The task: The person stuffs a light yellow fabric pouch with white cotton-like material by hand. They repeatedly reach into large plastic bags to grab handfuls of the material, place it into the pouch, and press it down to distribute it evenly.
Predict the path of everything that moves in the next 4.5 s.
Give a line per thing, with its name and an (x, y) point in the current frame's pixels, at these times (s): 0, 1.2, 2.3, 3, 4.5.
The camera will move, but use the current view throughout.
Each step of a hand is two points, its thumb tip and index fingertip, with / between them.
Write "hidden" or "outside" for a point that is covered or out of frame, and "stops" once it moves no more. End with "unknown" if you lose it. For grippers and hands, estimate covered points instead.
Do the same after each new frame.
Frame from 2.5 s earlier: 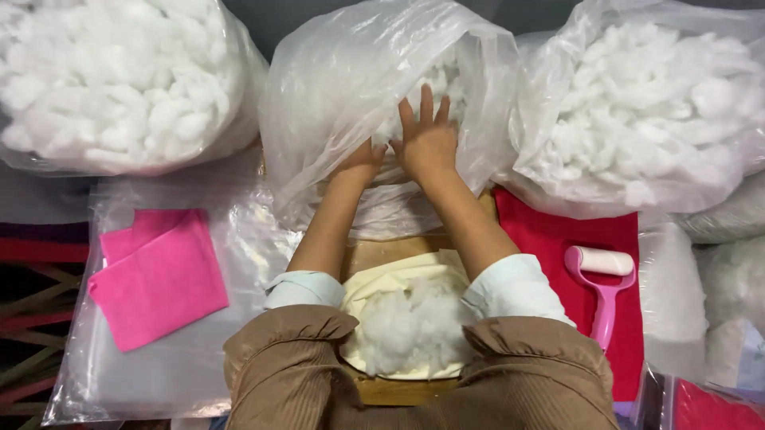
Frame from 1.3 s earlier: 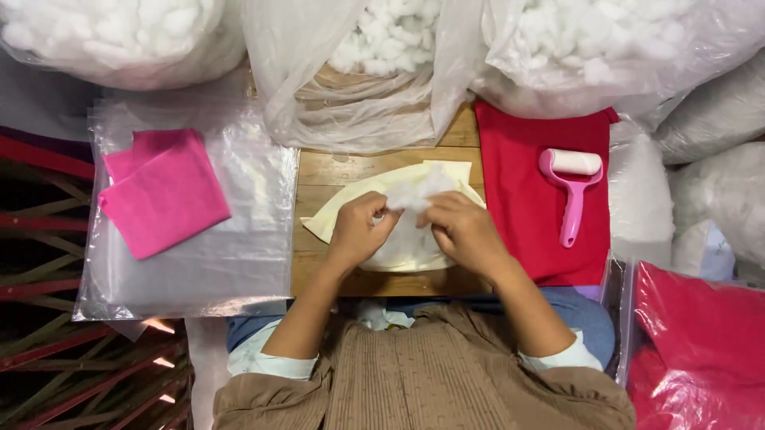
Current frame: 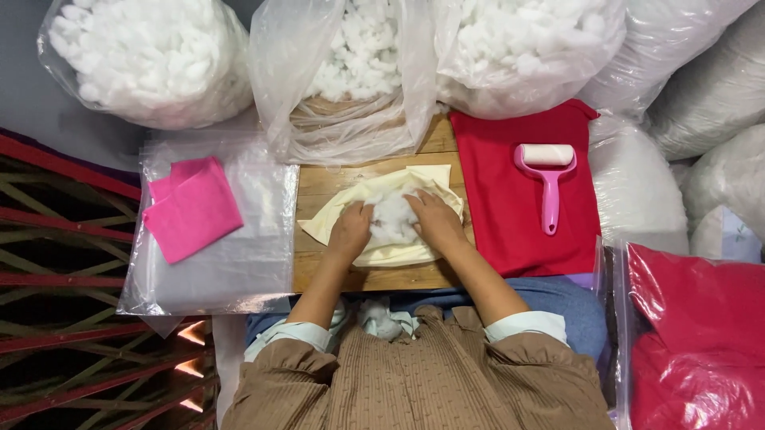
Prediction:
left hand: (369, 218)/(370, 212) (387, 263)/(382, 194) (341, 206)/(339, 193) (327, 219)/(321, 223) (329, 235)/(332, 206)
right hand: (416, 226)/(404, 196) (393, 249)/(381, 189) (440, 188)/(432, 169) (457, 193)/(463, 193) (466, 204)/(464, 181)

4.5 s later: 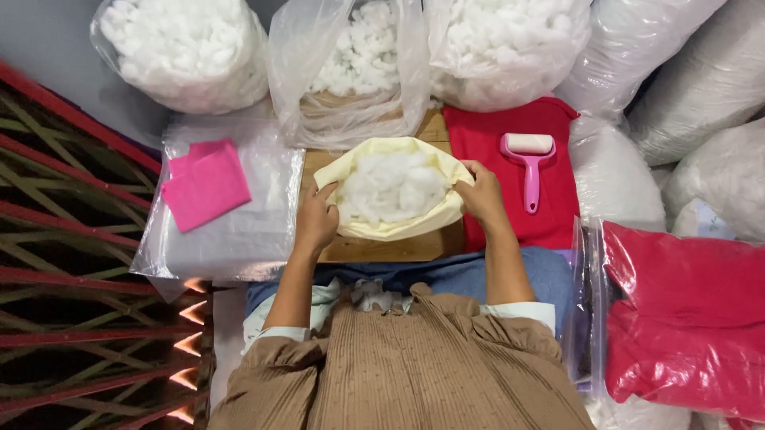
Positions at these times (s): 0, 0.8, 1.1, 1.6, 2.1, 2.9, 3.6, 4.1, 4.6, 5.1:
light yellow fabric pouch: (392, 190) (392, 202) (392, 201) (388, 214) (387, 218) (386, 214) (394, 215) (386, 223) (391, 199) (391, 214)
left hand: (333, 207)/(337, 184) (327, 203)/(335, 193) (330, 213)/(343, 193) (339, 228)/(343, 215) (356, 215)/(364, 202) (383, 230)/(385, 213) (342, 200)/(335, 198) (316, 214)/(330, 207) (324, 208)/(326, 167) (346, 201)/(347, 191)
right hand: (457, 184)/(456, 164) (466, 203)/(472, 193) (467, 205)/(470, 191) (452, 219)/(459, 196) (423, 219)/(412, 200) (397, 236)/(395, 210) (456, 196)/(457, 196) (463, 202)/(468, 203) (470, 180)/(467, 159) (430, 191)/(427, 171)

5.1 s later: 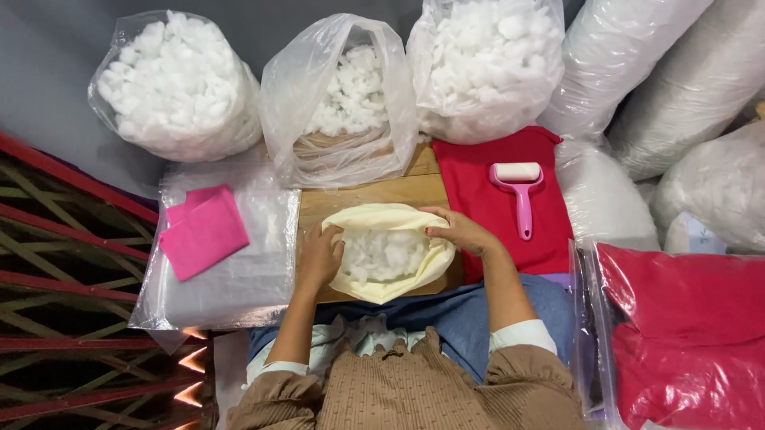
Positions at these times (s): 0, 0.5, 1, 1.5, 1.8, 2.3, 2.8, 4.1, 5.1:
light yellow fabric pouch: (387, 252) (394, 231) (389, 236) (381, 241) (376, 243) (381, 248) (364, 233) (382, 226) (381, 233)
left hand: (342, 242)/(342, 232) (339, 219)/(350, 198) (346, 250)/(341, 228) (329, 243)/(333, 216) (345, 261)/(300, 252) (365, 274)/(365, 277) (347, 262)/(347, 256) (306, 233)/(322, 196) (331, 213)/(337, 199)
right hand: (424, 229)/(420, 208) (441, 209)/(429, 197) (430, 244)/(433, 203) (429, 250)/(431, 212) (414, 212)/(419, 190) (397, 199)/(403, 199) (401, 169)/(402, 167) (448, 219)/(438, 188) (428, 197)/(417, 187)

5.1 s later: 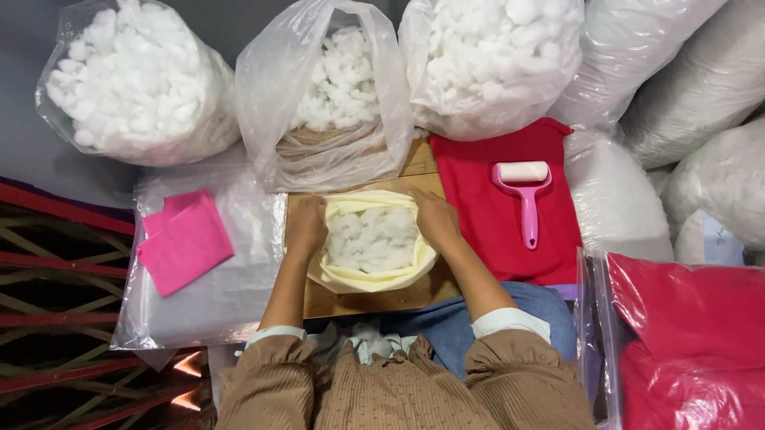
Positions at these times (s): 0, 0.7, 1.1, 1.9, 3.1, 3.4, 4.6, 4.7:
handful of white stuffing: hidden hidden hidden hidden (356, 135) (348, 129) (352, 105) (357, 111)
left hand: (317, 221)/(323, 205) (358, 257)/(350, 224) (372, 267)/(358, 228) (343, 150)/(330, 123) (359, 154)/(348, 145) (339, 162)/(339, 153) (355, 135)/(337, 92) (356, 134)/(350, 106)
right hand: (421, 202)/(410, 190) (380, 240)/(381, 207) (372, 268)/(367, 227) (360, 158)/(347, 132) (363, 147)/(360, 137) (371, 144)/(356, 136) (365, 124)/(348, 85) (370, 120)/(364, 112)

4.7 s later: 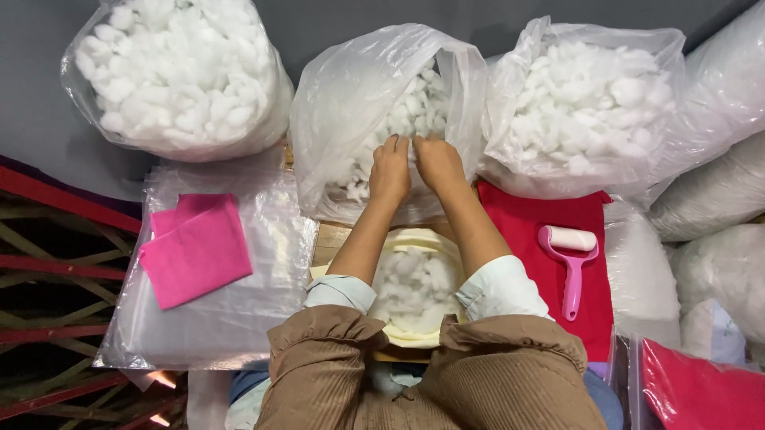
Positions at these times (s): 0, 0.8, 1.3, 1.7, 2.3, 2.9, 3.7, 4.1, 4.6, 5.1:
handful of white stuffing: (411, 148) (400, 279) (410, 279) (401, 284) (405, 283) hidden hidden hidden hidden hidden
handful of white stuffing: hidden hidden hidden hidden hidden hidden hidden (424, 178) (414, 191) (405, 293)
left hand: (405, 172)/(405, 142) (362, 297)/(373, 279) (382, 290)/(394, 274) (363, 284)/(373, 285) (391, 280)/(389, 279) (391, 294)/(403, 269) (398, 298)/(396, 284) (415, 216)/(413, 179) (403, 193)/(403, 189) (365, 307)/(374, 304)
right hand: (423, 160)/(418, 151) (431, 311)/(424, 288) (433, 292)/(427, 280) (434, 290)/(425, 279) (424, 294)/(418, 287) (427, 292)/(420, 275) (408, 307)/(408, 273) (426, 219)/(432, 184) (424, 199)/(429, 193) (437, 315)/(429, 297)

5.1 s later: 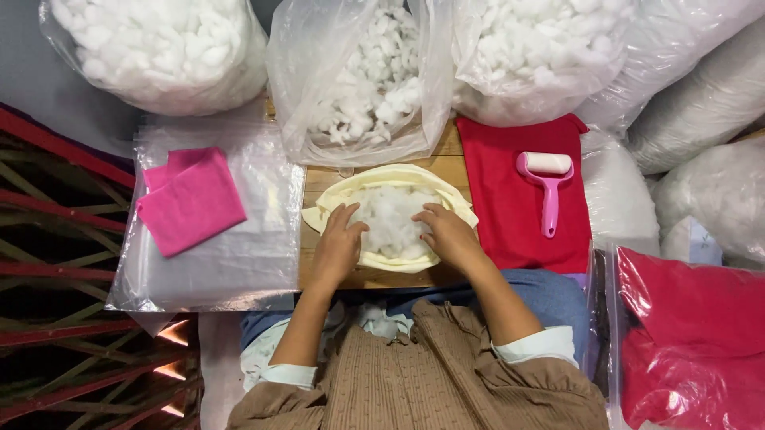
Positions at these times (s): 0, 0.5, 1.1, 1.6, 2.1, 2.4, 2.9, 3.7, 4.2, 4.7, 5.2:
handful of white stuffing: hidden hidden hidden hidden hidden hidden hidden (390, 106) (394, 222) hidden hidden
left hand: (356, 235)/(364, 232) (377, 232)/(378, 224) (385, 218)/(381, 196) (405, 221)/(409, 198) (381, 219)/(381, 204) (385, 244)/(389, 208) (404, 242)/(391, 199) (389, 126)/(387, 122) (362, 237)/(370, 226) (380, 225)/(381, 204) (398, 232)/(393, 203)
right hand: (424, 237)/(415, 221) (395, 214)/(388, 206) (407, 228)/(405, 195) (427, 239)/(431, 199) (407, 237)/(401, 203) (416, 226)/(408, 206) (412, 236)/(404, 201) (408, 106)/(406, 109) (424, 247)/(417, 228) (411, 232)/(411, 202) (403, 222)/(399, 196)

